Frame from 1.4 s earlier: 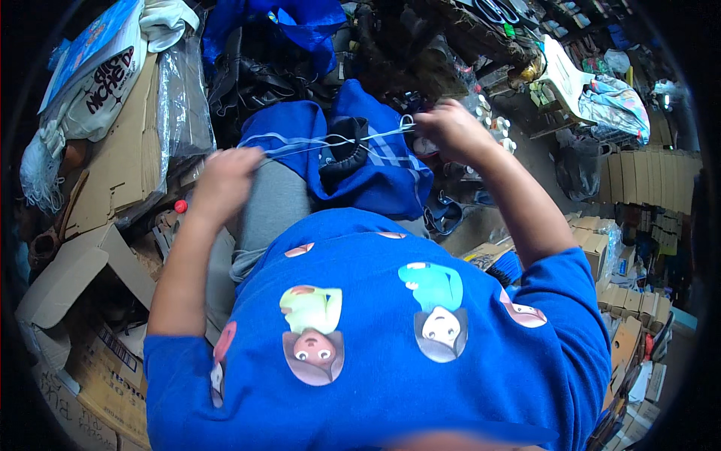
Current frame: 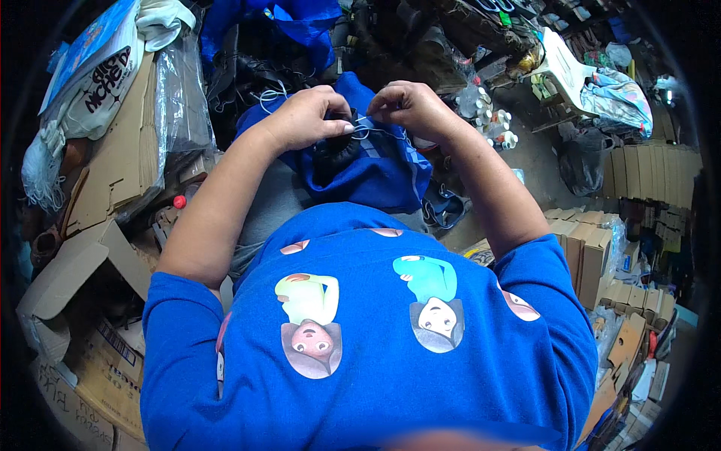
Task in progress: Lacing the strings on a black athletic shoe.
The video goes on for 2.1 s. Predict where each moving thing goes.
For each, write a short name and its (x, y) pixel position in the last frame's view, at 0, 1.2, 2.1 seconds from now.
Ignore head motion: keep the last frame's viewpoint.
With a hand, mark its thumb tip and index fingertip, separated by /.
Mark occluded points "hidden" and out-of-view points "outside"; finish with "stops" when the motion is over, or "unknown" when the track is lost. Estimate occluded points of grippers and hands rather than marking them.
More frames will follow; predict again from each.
left hand: (342, 131)/(345, 118) (345, 129)/(360, 121) (225, 65)/(261, 62)
right hand: (380, 121)/(371, 112) (375, 130)/(364, 128) (451, 121)/(445, 127)

